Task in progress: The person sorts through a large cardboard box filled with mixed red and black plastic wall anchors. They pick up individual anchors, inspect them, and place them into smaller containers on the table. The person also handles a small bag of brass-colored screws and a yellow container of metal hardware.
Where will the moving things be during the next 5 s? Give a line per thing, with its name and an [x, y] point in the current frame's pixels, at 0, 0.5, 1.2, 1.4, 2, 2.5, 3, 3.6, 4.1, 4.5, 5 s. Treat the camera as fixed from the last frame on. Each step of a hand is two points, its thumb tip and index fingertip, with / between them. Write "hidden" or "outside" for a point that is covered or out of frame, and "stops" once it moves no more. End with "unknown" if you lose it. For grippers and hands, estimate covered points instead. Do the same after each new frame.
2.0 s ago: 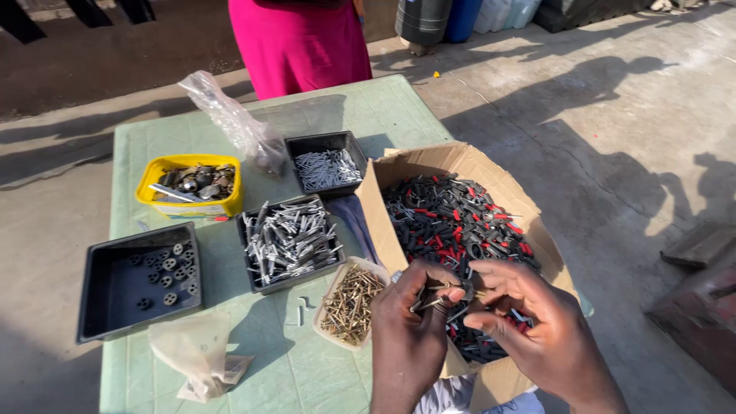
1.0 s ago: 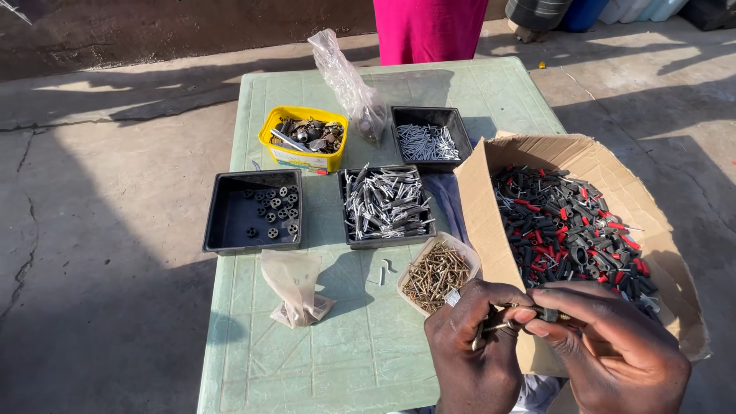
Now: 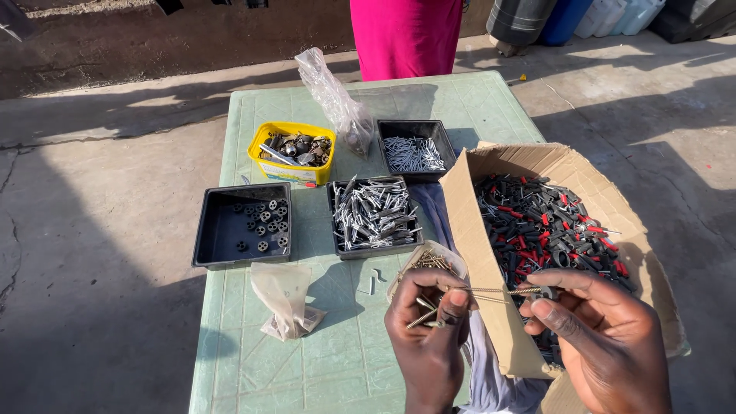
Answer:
small black plastic wheel: [546, 293] [547, 291] [519, 290] [515, 296] [523, 293] [511, 289] [453, 279] [472, 283] [514, 266] [499, 276] [259, 240]
handful of brass screws: [425, 313] [426, 297] [462, 297] [462, 299] [475, 304] [470, 299] [457, 301] [473, 307] [460, 291] [468, 292] [376, 298]
left hand: [461, 287]/[460, 292] [411, 264]/[423, 269] [504, 275]/[497, 294] [504, 282]/[495, 299] [520, 290]/[523, 301] [513, 288]/[514, 286] [427, 261]/[468, 253] [444, 264]/[488, 247] [486, 266]/[492, 272] [498, 277]/[494, 283] [276, 231]/[274, 238]
right hand: [538, 307]/[533, 277] [541, 301]/[534, 276] [521, 306]/[521, 277] [531, 301]/[516, 283] [542, 289]/[530, 289] [577, 283]/[568, 276] [618, 277]/[600, 279] [482, 297]/[482, 272] [527, 275]/[520, 268] [511, 291]/[506, 276] [541, 289]/[533, 285]

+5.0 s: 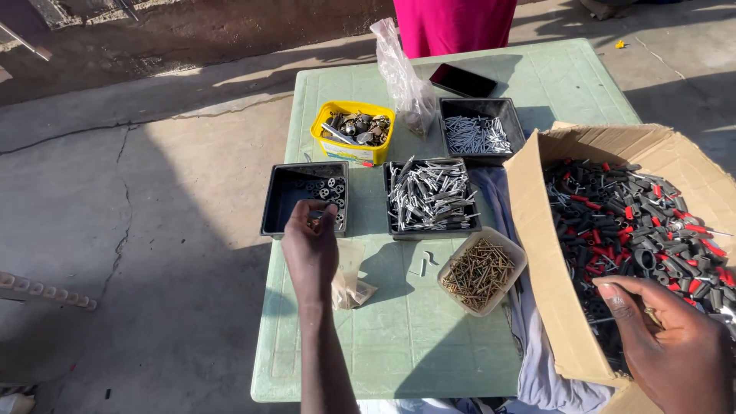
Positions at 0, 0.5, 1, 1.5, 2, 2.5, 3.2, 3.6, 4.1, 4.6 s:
handful of brass screws: [424, 280] [350, 276] [486, 245] hidden hidden hidden hidden hidden hidden hidden
single brass screw: hidden hidden hidden hidden hidden hidden [599, 344] [510, 316] hidden hidden
left hand: [332, 208]/[330, 214] [328, 244]/[337, 240] [471, 220]/[495, 226] [494, 249]/[483, 242] [511, 285]/[509, 254] [497, 297]/[491, 260] [584, 353]/[579, 328] [505, 314]/[499, 317] [457, 278]/[475, 264] [484, 312]/[488, 285]
right hand: [610, 290]/[601, 284] [654, 309]/[641, 305] [645, 318]/[634, 310] [651, 322]/[635, 306] [652, 322]/[631, 309] [720, 334]/[696, 298] [616, 363]/[607, 316] [596, 372]/[590, 324] [672, 358]/[662, 328] [730, 343]/[723, 320]

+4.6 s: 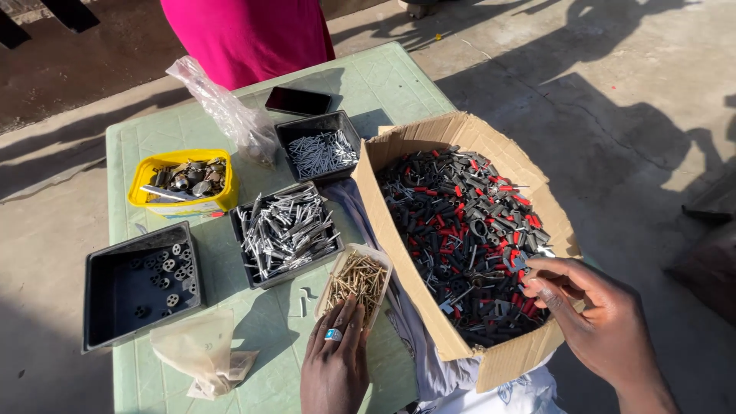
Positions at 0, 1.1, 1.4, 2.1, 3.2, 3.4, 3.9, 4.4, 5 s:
left hand: [364, 332]/[359, 305] [366, 333]/[361, 307] [366, 333]/[361, 307] [369, 333]/[361, 308] [475, 284]/[475, 274] [482, 283]/[472, 261] [482, 273]/[485, 264] [489, 289]/[488, 278] [485, 284]/[487, 282]
right hand: [537, 287]/[529, 269] [471, 242]/[479, 214] [473, 275]/[452, 238] [478, 204]/[480, 203] [480, 191]/[479, 201] [507, 178]/[507, 182] [504, 263]/[495, 256] [511, 275]/[501, 277] [500, 294]/[491, 257]

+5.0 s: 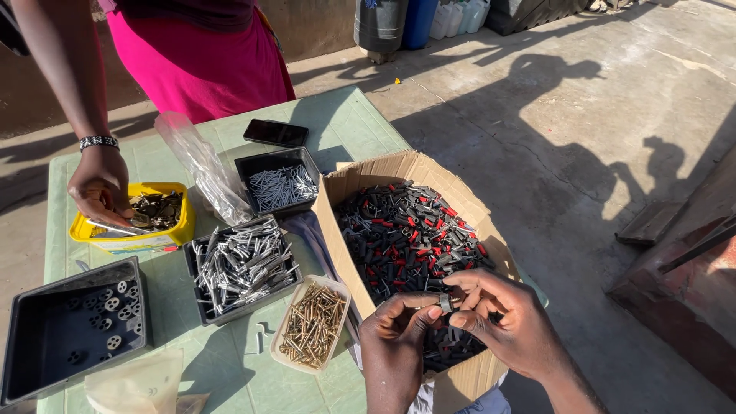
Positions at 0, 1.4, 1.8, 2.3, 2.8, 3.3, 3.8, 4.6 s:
small black plastic wheel: [445, 304] [456, 308] [448, 314] [454, 319] [452, 305] hidden hidden hidden
small bunch of brass screws: hidden [445, 305] [437, 313] [460, 307] [482, 302] [417, 325] hidden hidden
left hand: [439, 307]/[440, 304] [432, 298]/[433, 315] [424, 300]/[421, 319] [455, 331]/[450, 299] [455, 312]/[439, 305] [389, 288]/[425, 292] [413, 290]/[417, 330] [408, 294]/[425, 328]
right hand: [452, 315]/[444, 281] [456, 315]/[448, 293] [469, 318]/[457, 294] [470, 318]/[455, 308] [509, 306]/[498, 292] [418, 338]/[424, 328] [471, 242]/[463, 238] [473, 244]/[462, 246]

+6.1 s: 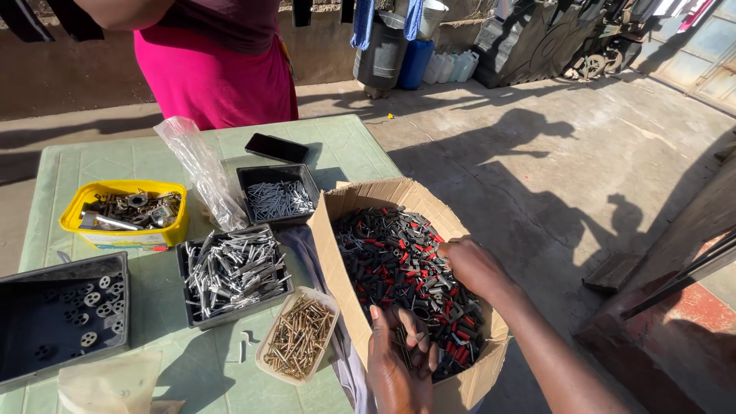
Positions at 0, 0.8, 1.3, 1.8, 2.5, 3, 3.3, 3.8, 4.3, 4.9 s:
left hand: [373, 306]/[413, 337] [371, 305]/[410, 305] [396, 309]/[409, 348] [398, 314]/[410, 348] [384, 314]/[400, 349] [383, 312]/[398, 350] [381, 313]/[393, 353] stops
right hand: [470, 262]/[452, 263] [457, 264]/[459, 271] [473, 277]/[457, 277] [412, 310]/[428, 277] [464, 288]/[453, 289] [471, 307]/[454, 302] [476, 314]/[471, 311] [464, 285]/[445, 280] [428, 301]/[431, 308] [469, 294]/[437, 298]

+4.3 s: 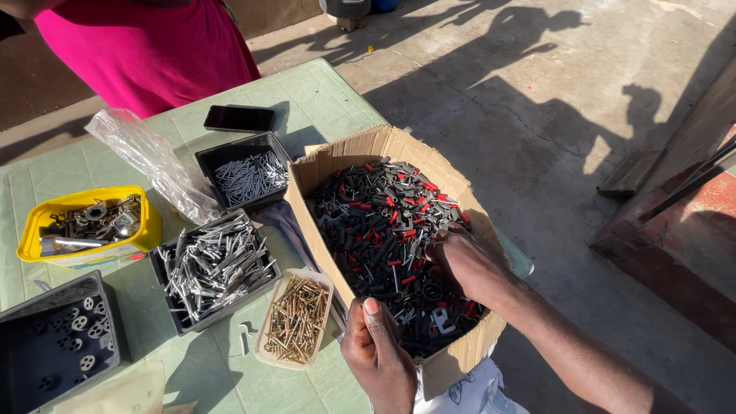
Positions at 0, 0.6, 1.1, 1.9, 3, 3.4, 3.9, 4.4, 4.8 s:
small bunch of brass screws: hidden hidden hidden hidden hidden hidden hidden [301, 370] outside
left hand: [366, 304]/[384, 339] [366, 302]/[383, 340] [366, 304]/[383, 339] [365, 301]/[382, 339] [367, 293]/[389, 324] [428, 276]/[413, 261] [377, 273]/[409, 277] [271, 341]/[298, 356] [50, 394]/[109, 407]
right hand: [427, 259]/[432, 265] [471, 245]/[437, 254] [446, 243]/[420, 247] [442, 237]/[428, 258] [409, 253]/[404, 251] [412, 268]/[413, 270] [439, 260]/[438, 255] [360, 407]/[332, 392] [409, 338]/[397, 325]

